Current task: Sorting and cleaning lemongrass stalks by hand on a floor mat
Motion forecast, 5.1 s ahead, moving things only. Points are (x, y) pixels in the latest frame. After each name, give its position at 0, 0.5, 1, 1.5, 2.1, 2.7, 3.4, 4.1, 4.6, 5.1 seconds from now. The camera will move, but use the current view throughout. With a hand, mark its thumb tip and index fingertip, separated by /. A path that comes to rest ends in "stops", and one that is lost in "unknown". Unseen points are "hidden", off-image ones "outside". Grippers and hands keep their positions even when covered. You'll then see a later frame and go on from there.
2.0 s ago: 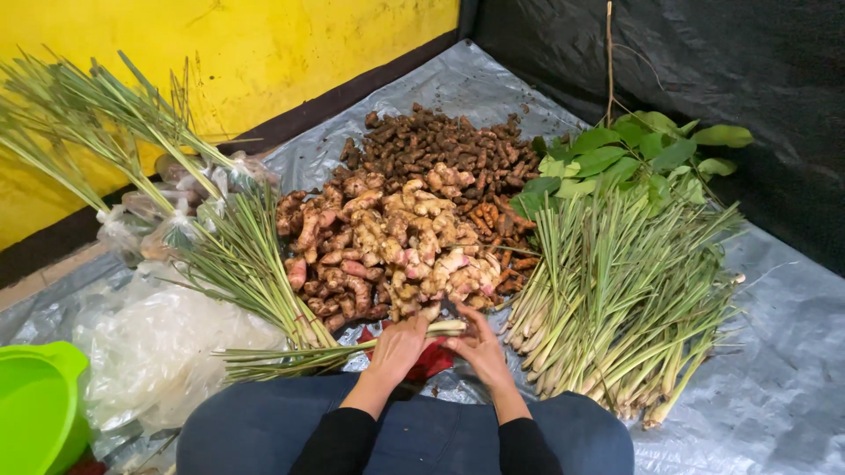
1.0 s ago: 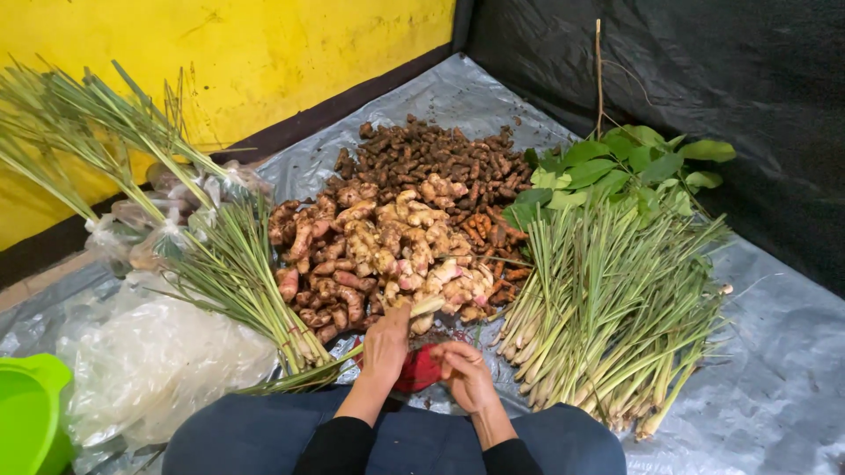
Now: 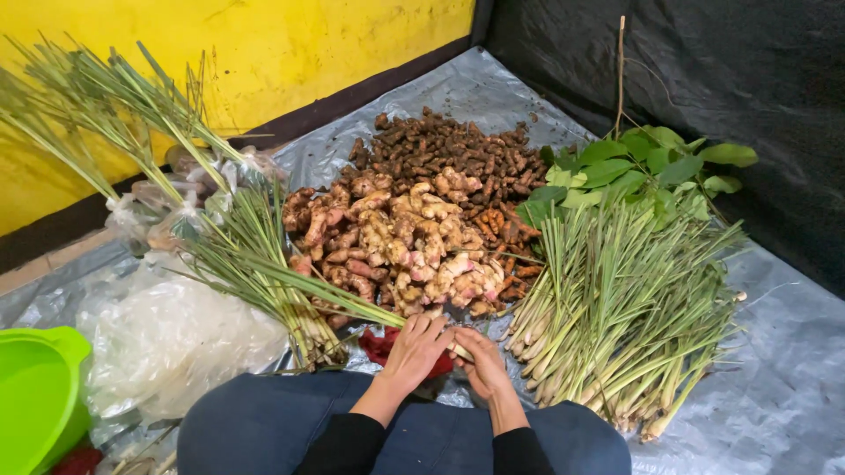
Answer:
small bundle of lemongrass stalks: (349, 303) (404, 247) (393, 247) (402, 245) (401, 236) (289, 261) hidden hidden hidden hidden
left hand: (442, 336)/(451, 330) (473, 354)/(457, 334) (432, 305)/(429, 314) (434, 308)/(436, 305) (425, 308)/(414, 283) (316, 282)/(295, 283) (307, 291)/(294, 292) (369, 349)/(365, 344) (364, 348)/(365, 345) (373, 343)/(371, 341)
right hand: (456, 334)/(449, 332) (488, 323)/(465, 323) (463, 333)/(459, 337) (451, 341)/(451, 341) (444, 344)/(441, 331) (448, 339)/(440, 326) (480, 339)/(477, 335) (477, 352)/(477, 349) (487, 355)/(490, 349) (478, 356)/(479, 355)

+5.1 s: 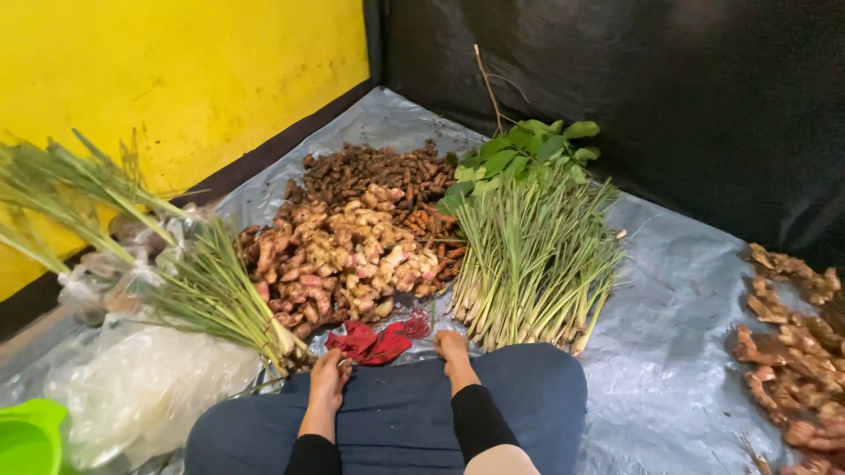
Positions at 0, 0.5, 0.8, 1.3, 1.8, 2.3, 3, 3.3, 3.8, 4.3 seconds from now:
thin bunch of lemongrass stalks: hidden hidden hidden (486, 248) (437, 278) (428, 264) (388, 262) (380, 275) (377, 279) (373, 281)
left hand: (340, 347)/(339, 346) (350, 334)/(349, 334) (351, 339)/(349, 339) (384, 332)/(387, 328) (417, 335)/(426, 342) (416, 338)/(415, 321) (400, 324)/(400, 331) (397, 326)/(404, 332) (395, 330)/(409, 332) (393, 326)/(409, 323)
right hand: (436, 335)/(437, 334) (505, 315)/(521, 312) (518, 318)/(519, 319) (489, 267)/(502, 268) (424, 297)/(439, 309) (414, 295)/(413, 307) (460, 335)/(468, 337) (458, 334)/(470, 336) (463, 336)/(477, 326) (453, 315)/(465, 306)

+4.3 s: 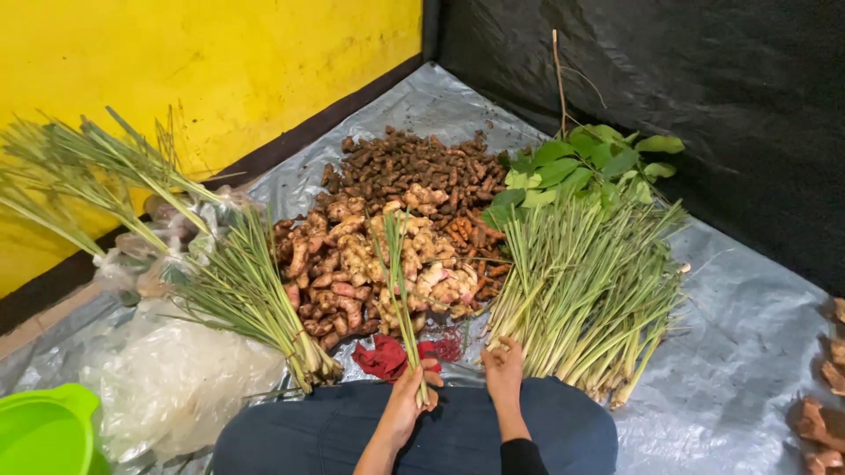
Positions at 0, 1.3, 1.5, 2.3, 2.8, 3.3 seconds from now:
thin bunch of lemongrass stalks: (403, 310) (339, 313) (323, 321) (362, 362) (356, 380) (348, 442)
left hand: (420, 366)/(437, 362) (395, 360)/(414, 352) (395, 364)/(414, 356) (309, 346)/(320, 365) (274, 361)/(241, 353) (415, 373)/(407, 378)
right hand: (484, 349)/(498, 340) (411, 378)/(405, 365) (410, 374)/(402, 364) (459, 351)/(454, 343) (445, 353)/(442, 344) (424, 354)/(417, 345)

